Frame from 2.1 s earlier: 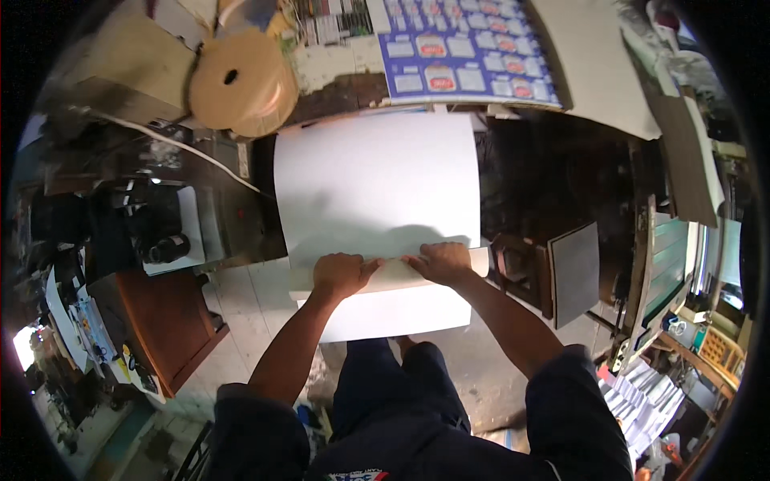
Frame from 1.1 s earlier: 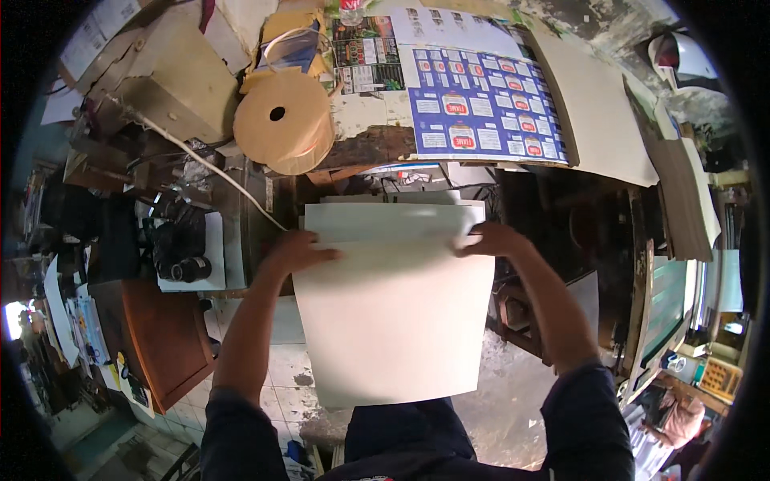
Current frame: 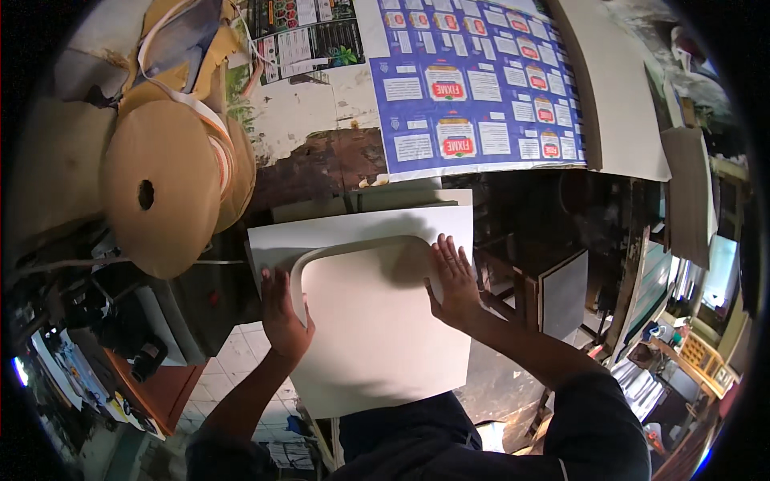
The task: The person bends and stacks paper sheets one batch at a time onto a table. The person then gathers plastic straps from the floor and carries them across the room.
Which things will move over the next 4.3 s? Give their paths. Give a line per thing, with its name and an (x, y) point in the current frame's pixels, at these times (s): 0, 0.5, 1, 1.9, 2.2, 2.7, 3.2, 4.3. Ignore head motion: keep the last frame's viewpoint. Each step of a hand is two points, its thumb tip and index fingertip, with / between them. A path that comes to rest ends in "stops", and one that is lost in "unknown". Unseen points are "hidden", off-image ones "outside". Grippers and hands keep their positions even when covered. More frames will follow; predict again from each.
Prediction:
batch of large paper sheets, white with beige backs: (375, 322) (373, 330) (375, 325) (384, 375) (392, 389) (380, 325) (385, 314) outside
left hand: (302, 297)/(286, 273) (279, 284)/(244, 271) (305, 407)/(300, 399) (389, 409)/(388, 409) (393, 416)/(381, 416) (384, 389)/(372, 388) (309, 389)/(283, 385) unknown
right hand: (429, 283)/(438, 243) (455, 245)/(470, 222) (464, 370)/(462, 363) (431, 396)/(456, 388) (413, 404)/(421, 400) (405, 382)/(411, 376) (473, 353)/(485, 337) (659, 347)/(636, 335)

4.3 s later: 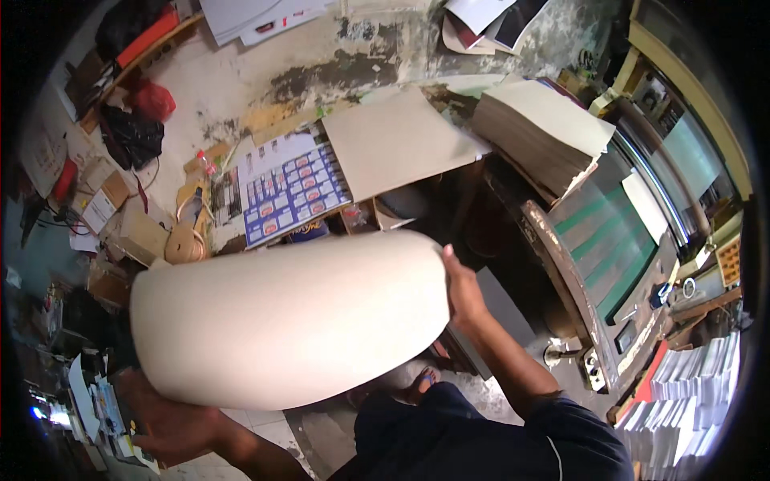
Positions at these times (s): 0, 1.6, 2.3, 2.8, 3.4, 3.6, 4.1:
batch of large paper sheets, white with beige backs: (289, 319) (406, 148) (398, 156) (410, 157) (403, 152) (408, 152) (398, 147)
left hand: (133, 429)/(123, 372) (356, 112)/(349, 116) (340, 162)/(344, 171) (397, 98)/(383, 111) (387, 97)/(380, 106) (368, 98)/(356, 92) (406, 335)/(406, 325)
right hand: (447, 247)/(426, 259) (389, 187)/(383, 212) (445, 109)/(458, 129) (451, 172)/(443, 187) (441, 163)/(433, 176) (454, 217)/(448, 228) (459, 355)/(455, 354)

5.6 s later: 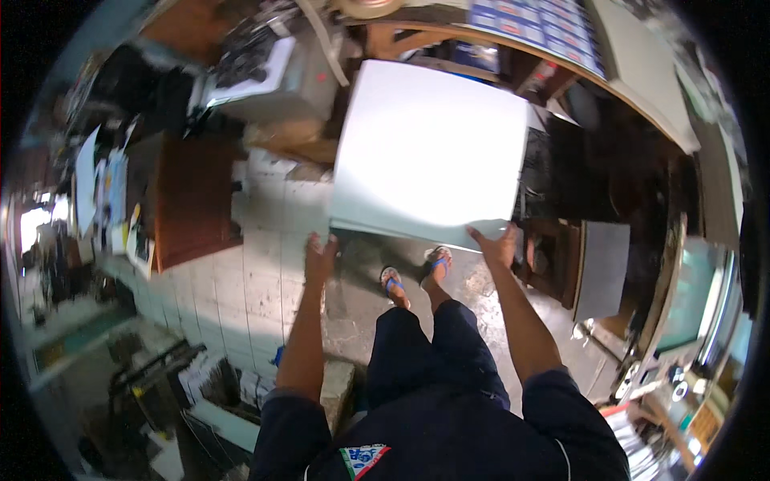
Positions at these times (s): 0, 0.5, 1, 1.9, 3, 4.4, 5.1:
batch of large paper sheets, white with beige backs: (431, 154) (434, 151) (453, 153) (450, 114) (431, 89) (412, 140) (448, 71)
left hand: (332, 239)/(317, 233) (327, 250)/(321, 253) (381, 253)/(364, 223) (423, 145)/(390, 128) (408, 191)/(380, 192) (386, 86)/(381, 91) (391, 120)/(389, 83)
right hand: (469, 230)/(509, 225) (494, 225)/(511, 217) (498, 254)/(496, 263) (478, 161)/(504, 161) (441, 201)/(464, 210) (546, 155)/(541, 151) (480, 132)/(493, 111)

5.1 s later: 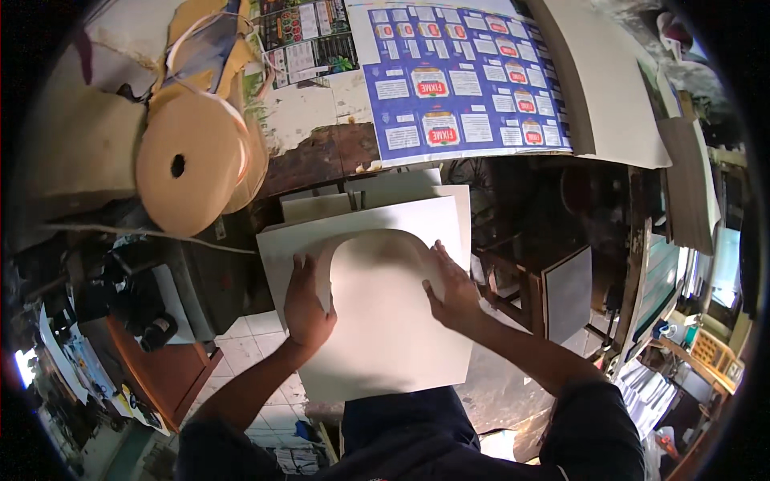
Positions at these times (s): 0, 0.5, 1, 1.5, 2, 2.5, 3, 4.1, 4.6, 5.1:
batch of large paper sheets, white with beige backs: (383, 315) (379, 303) (370, 297) (392, 332) (386, 319) (398, 355) (382, 301) (379, 309) (487, 398) (674, 361)
left hand: (328, 294)/(309, 256) (315, 274)/(296, 241) (286, 352)/(266, 350) (319, 399)/(309, 388) (377, 381)/(364, 376) (382, 398)/(380, 396) (385, 381)/(367, 374) (296, 364)/(303, 367) (307, 475)/(329, 445) outside
right hand: (429, 281)/(438, 244) (441, 260)/(448, 225) (464, 315)/(465, 311) (473, 377)/(472, 363) (477, 358)/(474, 349) (409, 393)/(421, 384) (404, 374)/(414, 363) (492, 354)/(483, 355) (599, 364)/(571, 362) (683, 328)/(666, 316)

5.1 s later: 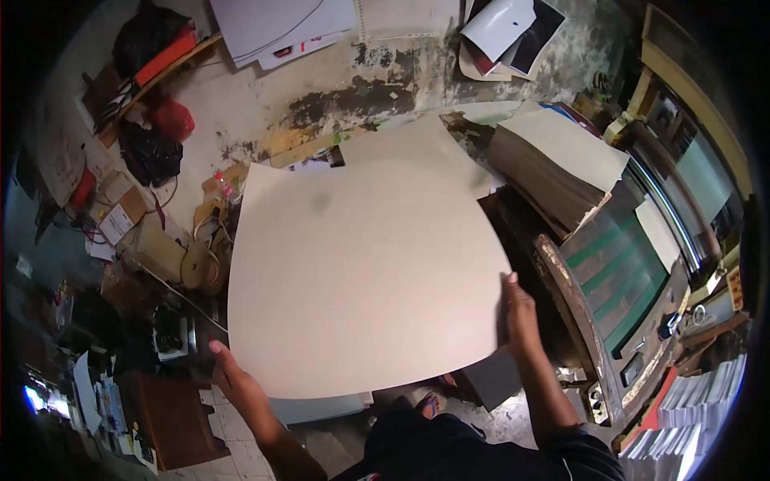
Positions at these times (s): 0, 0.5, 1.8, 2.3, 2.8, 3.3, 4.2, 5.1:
batch of large paper sheets, white with beige backs: (361, 279) (372, 117) (407, 174) (409, 172) (413, 176) stops
batch of large paper sheets, white with beige backs: hidden (303, 348) (303, 348) (303, 348) (303, 348) (303, 348) (305, 365) (313, 381)
left hand: (209, 345)/(235, 336) (171, 129)/(188, 128) (350, 139)/(343, 152) (335, 158)/(340, 152) (320, 163)/(311, 149) (319, 389)/(305, 385) (276, 420)/(279, 428) (263, 393)/(257, 397)
right hand: (513, 276)/(492, 285) (595, 154)/(568, 144) (390, 225)/(392, 242) (489, 203)/(497, 191) (510, 222)/(519, 212) (454, 353)/(458, 346) (373, 382)/(385, 380) (377, 337)/(381, 337)

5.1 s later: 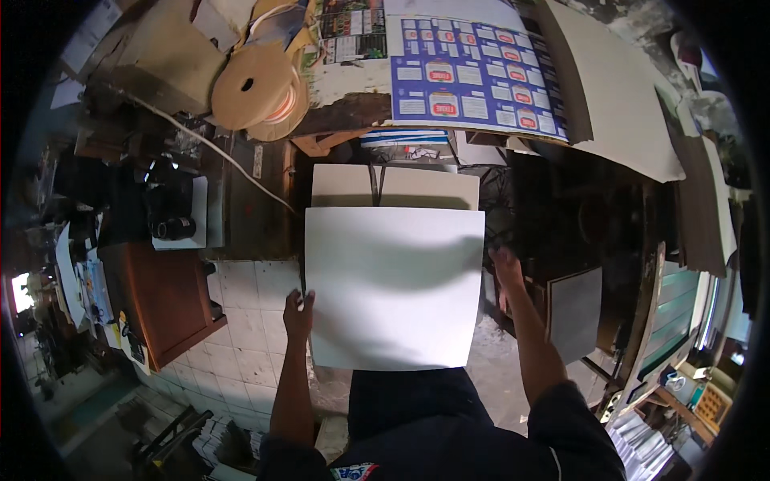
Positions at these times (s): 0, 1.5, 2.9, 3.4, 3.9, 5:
batch of large paper sheets, white with beige backs: (392, 286) (393, 286) (393, 297) (391, 265) (391, 267) (386, 281)
left hand: (313, 291)/(298, 289) (339, 359)/(325, 338) (386, 343)/(367, 332) (390, 295)/(366, 297) (384, 325)/(366, 325) (348, 221)/(325, 219)
right hand: (493, 252)/(494, 253) (456, 359)/(475, 335) (429, 342)/(449, 333) (412, 299)/(435, 299) (406, 327)/(428, 326) (457, 238)/(472, 231)

